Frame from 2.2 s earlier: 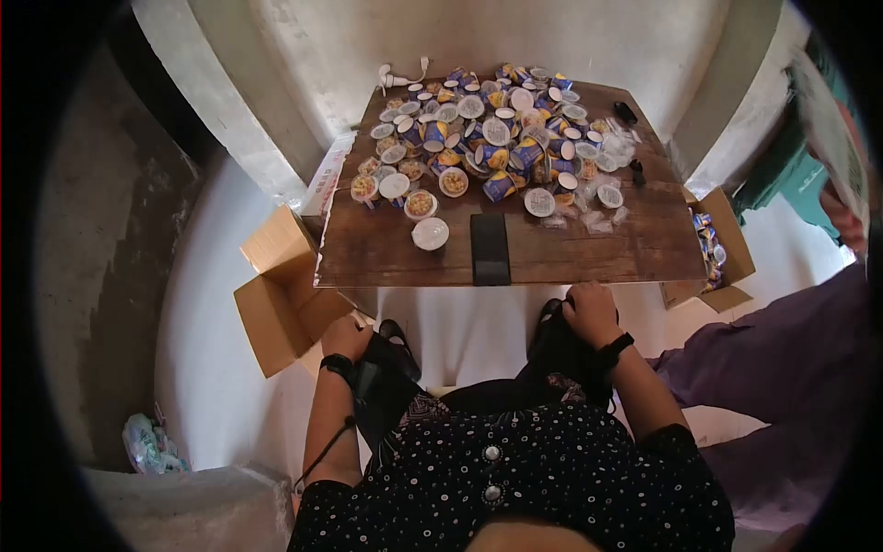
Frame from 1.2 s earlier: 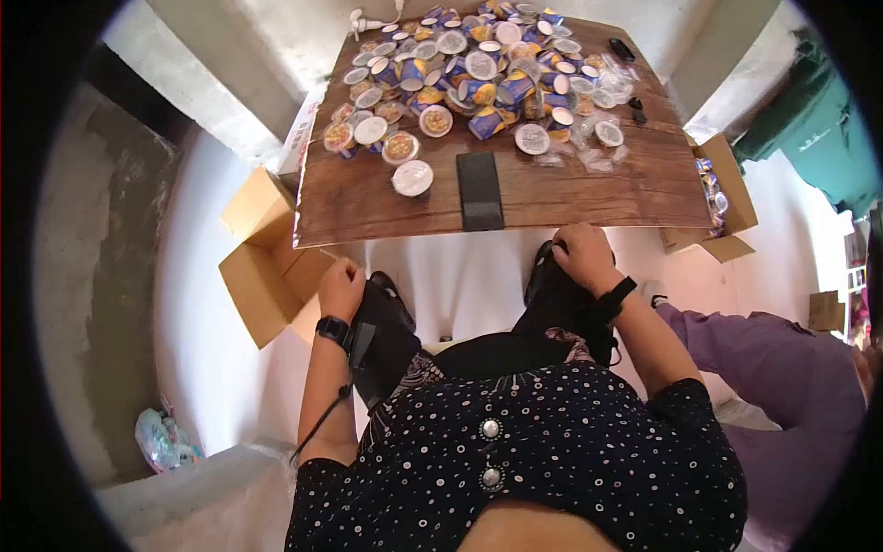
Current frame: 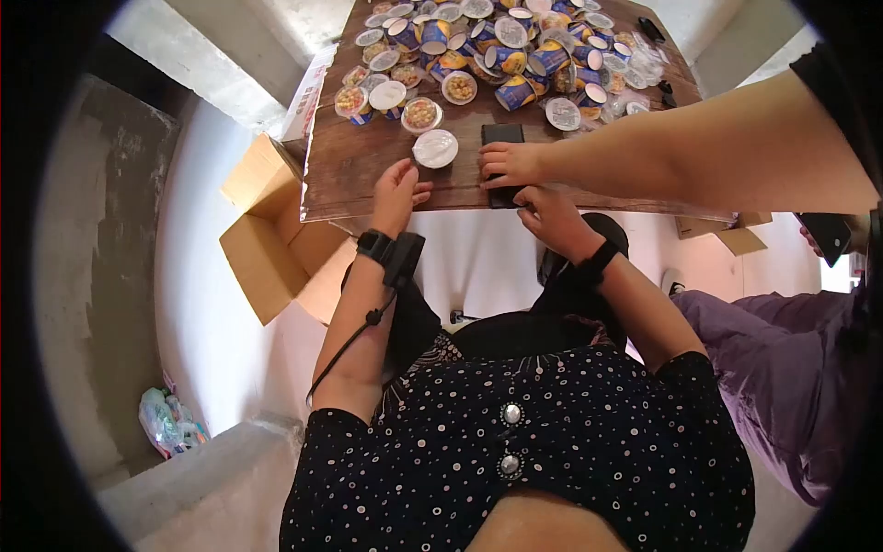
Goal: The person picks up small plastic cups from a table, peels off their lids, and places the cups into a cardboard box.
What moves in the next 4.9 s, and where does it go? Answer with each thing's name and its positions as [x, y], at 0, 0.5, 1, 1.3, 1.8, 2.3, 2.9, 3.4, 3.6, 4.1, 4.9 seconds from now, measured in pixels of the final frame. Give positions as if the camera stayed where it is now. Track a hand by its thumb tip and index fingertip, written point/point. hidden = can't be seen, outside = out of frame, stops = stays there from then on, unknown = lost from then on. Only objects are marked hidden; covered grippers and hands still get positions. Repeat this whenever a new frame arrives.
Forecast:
blue and yellow yogurt cup: [435, 152] [440, 151] [468, 156] [479, 167] [489, 165] [480, 165] [459, 165] [463, 163] [463, 163] [463, 163] [471, 159]
clear cereal topping container: [563, 115] [563, 115] [563, 115] [563, 115] [563, 115] [558, 111] [563, 112] [563, 112] [563, 112] [557, 108] [510, 125]
left hand: [413, 169]/[412, 160] [429, 147]/[436, 143] [459, 152]/[464, 147] [470, 163]/[475, 158] [480, 161]/[483, 157] [473, 160]/[474, 155] [448, 161]/[451, 156] [453, 159]/[455, 153] [453, 158]/[456, 153] [455, 158]/[456, 153] [459, 150]/[463, 150]
right hand: [524, 211]/[520, 204] [551, 202]/[556, 195] [572, 209]/[573, 204] [545, 194]/[542, 177] [504, 179]/[506, 138] [551, 120]/[553, 101] [525, 115]/[522, 99] [596, 128]/[598, 114] [586, 125]/[594, 110] [560, 123]/[559, 118] [534, 112]/[523, 116]

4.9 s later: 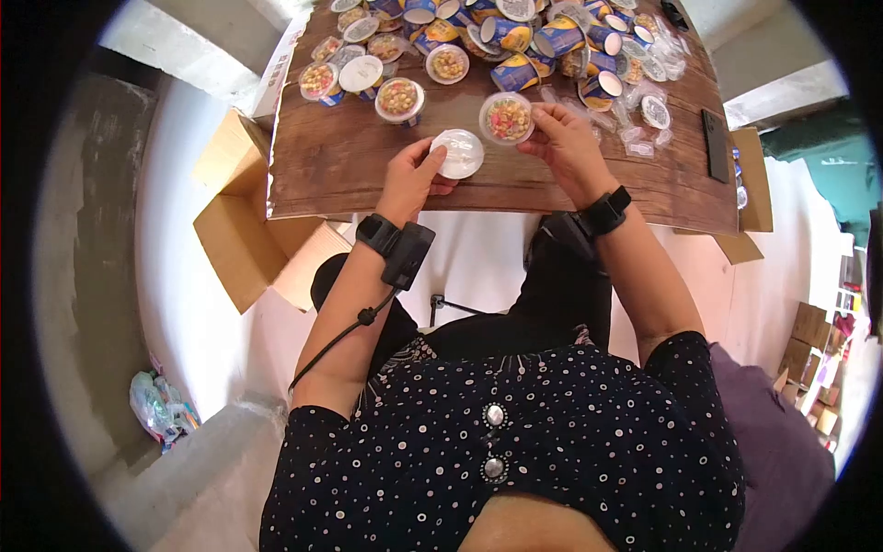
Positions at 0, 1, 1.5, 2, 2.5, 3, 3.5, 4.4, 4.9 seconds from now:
blue and yellow yogurt cup: [457, 156] [458, 165] [457, 166] [458, 166] [457, 166] [444, 178] [373, 240] [359, 250] [291, 274]
clear cereal topping container: [506, 119] [457, 145] [456, 149] [457, 148] [456, 147] [441, 159] [367, 216] [350, 228] [284, 262]
left hand: [443, 146]/[447, 142] [429, 145]/[445, 144] [430, 145]/[446, 142] [432, 143]/[446, 143] [430, 146]/[446, 145] [413, 163]/[435, 150] [326, 226]/[360, 202] [316, 252]/[347, 219] [254, 272]/[283, 249]
right hand: [537, 106]/[523, 109] [480, 127]/[482, 125] [479, 137]/[478, 137] [480, 135]/[476, 139] [480, 141]/[472, 148] [464, 158]/[452, 157] [381, 202]/[370, 212] [374, 219]/[358, 223] [293, 248]/[292, 248]

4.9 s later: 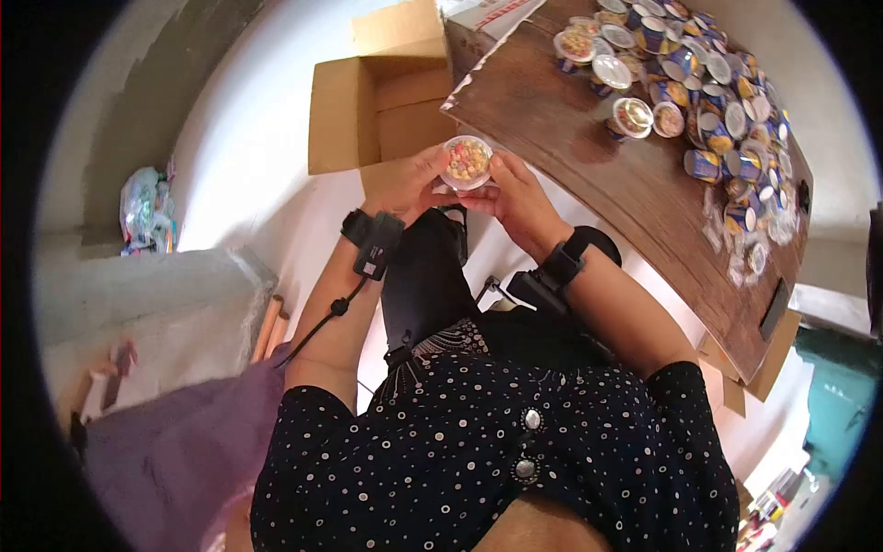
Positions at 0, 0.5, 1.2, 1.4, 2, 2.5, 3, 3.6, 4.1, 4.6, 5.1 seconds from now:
blue and yellow yogurt cup: [466, 175] [401, 157] [386, 146] [389, 144] [406, 155] [382, 182] [310, 209] [294, 222] [361, 212] [388, 180] [444, 175]
clear cereal topping container: [466, 160] [399, 146] [386, 139] [389, 137] [406, 147] [383, 173] [311, 200] [291, 212] [359, 202] [383, 165] [445, 166]
large open cardboard box: [390, 102] [390, 102] [390, 102] [390, 102] [392, 134] [348, 122] [309, 133] [285, 158] [341, 163] [352, 177] [378, 162]
left hand: [441, 145]/[468, 148] [381, 136]/[403, 135] [373, 133]/[381, 135] [375, 131]/[384, 134] [392, 143]/[403, 141] [370, 169]/[381, 167] [298, 193]/[311, 192] [278, 203]/[295, 197] [341, 198]/[353, 192] [365, 159]/[381, 155] [435, 157]/[445, 161]
right hand: [495, 156]/[477, 154] [421, 143]/[411, 140] [455, 174]/[475, 162] [457, 180]/[464, 159] [483, 209]/[483, 199] [431, 218]/[433, 222] [365, 260]/[355, 263] [350, 281]/[345, 289] [406, 261]/[405, 268] [483, 222]/[481, 223] [489, 237]/[487, 232]

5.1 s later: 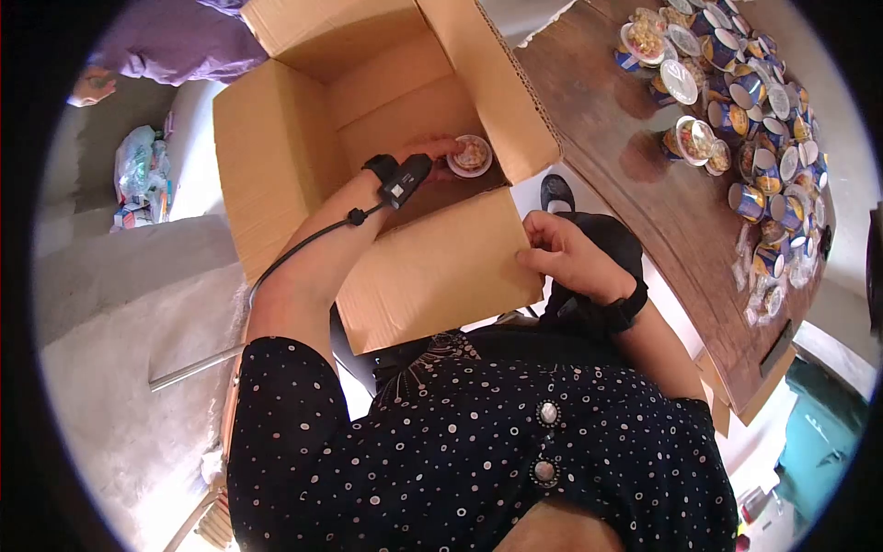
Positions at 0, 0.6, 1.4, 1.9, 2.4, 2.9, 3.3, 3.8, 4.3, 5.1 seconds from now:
blue and yellow yogurt cup: [468, 164] [473, 187] [472, 185] [441, 150] [521, 225] [524, 250] [459, 202] [456, 166] [470, 174] hidden
clear cereal topping container: [469, 153] [476, 179] [473, 178] [432, 141] [517, 205] [524, 230] [449, 187] [458, 157] [471, 166] hidden
large open cardboard box: [393, 155] [398, 141] [398, 156] [382, 151] [382, 151] [382, 151] [382, 151] [382, 151] [382, 151] [355, 102]
left hand: [460, 142]/[469, 147] [473, 173]/[480, 166] [469, 194]/[485, 169] [426, 148]/[436, 122] [500, 201]/[521, 169] [511, 236]/[527, 194] [425, 188]/[452, 164] [452, 150]/[450, 145] [450, 152]/[448, 134] [402, 187]/[409, 168]
right hand: [521, 261]/[518, 253] [521, 256]/[522, 249] [518, 249]/[517, 234] [572, 210]/[569, 208] [577, 223]/[541, 183] [581, 219]/[541, 206] [560, 210]/[532, 199] [607, 195]/[594, 187] [598, 186]/[587, 181] [682, 218]/[686, 200]

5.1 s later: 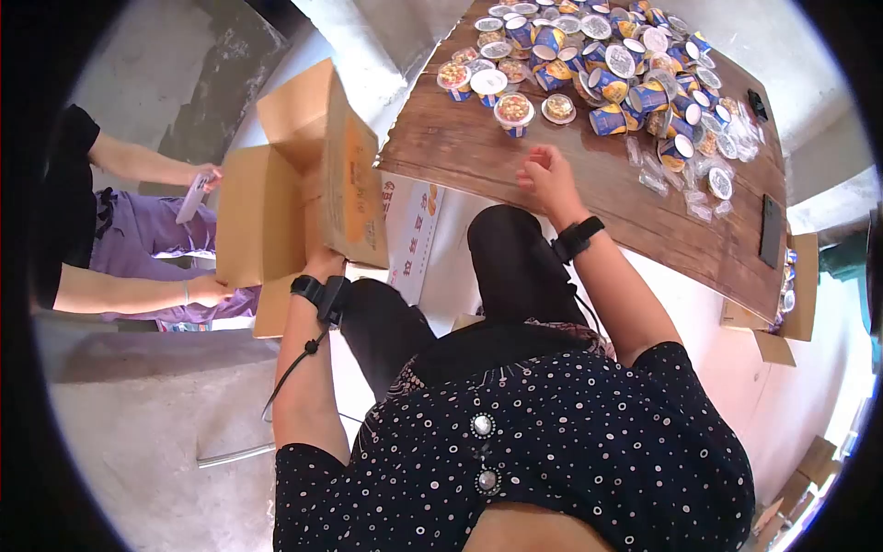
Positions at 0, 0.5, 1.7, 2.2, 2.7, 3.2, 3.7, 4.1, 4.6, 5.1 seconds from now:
blue and yellow yogurt cup with cereal topper: [515, 115] [514, 116] [488, 148] [481, 173] [456, 181] [442, 180] [458, 183] [450, 192] [340, 222] [308, 213]
left hand: [350, 247]/[352, 234] [352, 254]/[353, 231] [463, 135]/[487, 137] [447, 152]/[480, 153] [455, 190]/[437, 149] [424, 175]/[436, 154] [439, 179]/[450, 158] [466, 215]/[435, 160] [378, 224]/[351, 172] [298, 200]/[311, 199]
right hand: [526, 163]/[527, 150] [511, 146]/[542, 116] [482, 174]/[500, 130] [479, 209]/[488, 162] [458, 210]/[474, 165] [464, 206]/[472, 153] [475, 194]/[486, 153] [471, 208]/[479, 165] [398, 237]/[403, 179] [439, 207]/[436, 173]

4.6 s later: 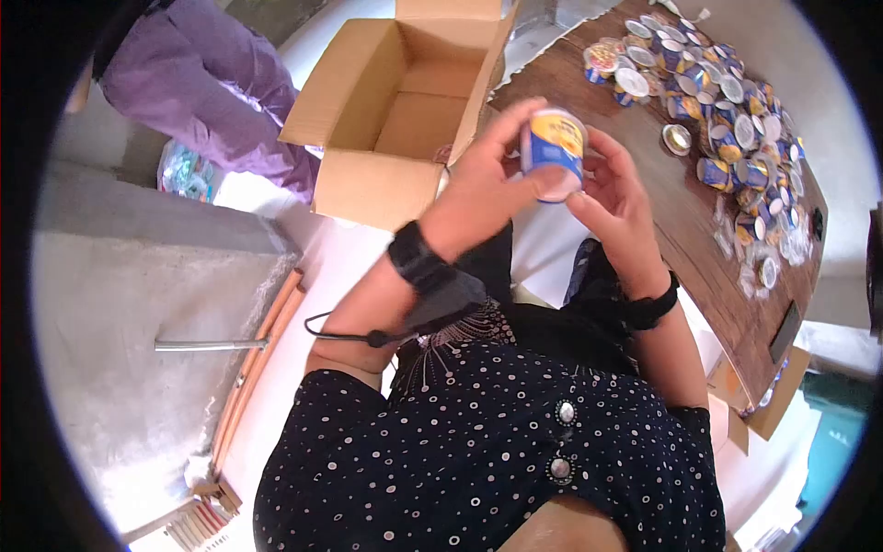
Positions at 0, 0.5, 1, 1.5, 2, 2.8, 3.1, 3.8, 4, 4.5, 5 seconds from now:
blue and yellow yogurt cup with cereal topper: [553, 153] [406, 115] [409, 154] [421, 159] [418, 159] [418, 159] [418, 159] hidden hidden hidden hidden
clear cereal topping container: [676, 139] [676, 139] [676, 139] [676, 139] [676, 139] [676, 139] [676, 139] [676, 139] [676, 139] [673, 137] [659, 170]
left hand: [557, 172]/[538, 102] [397, 99]/[407, 104] [411, 149]/[414, 144] [419, 155]/[425, 151] [443, 159]/[452, 162] [440, 115]/[444, 131] [422, 132]/[422, 138] [573, 222]/[573, 220] [578, 203]/[577, 203] [631, 94]/[630, 71] [642, 116]/[640, 89]
right hand: [568, 195]/[585, 140] [596, 182]/[599, 148] [592, 179]/[593, 160] [588, 175]/[591, 161] [592, 179]/[593, 166] [595, 178]/[594, 167] [607, 182]/[605, 167] [668, 168]/[670, 155] [673, 179]/[677, 168] [674, 140]/[687, 125] [674, 178]/[681, 166]

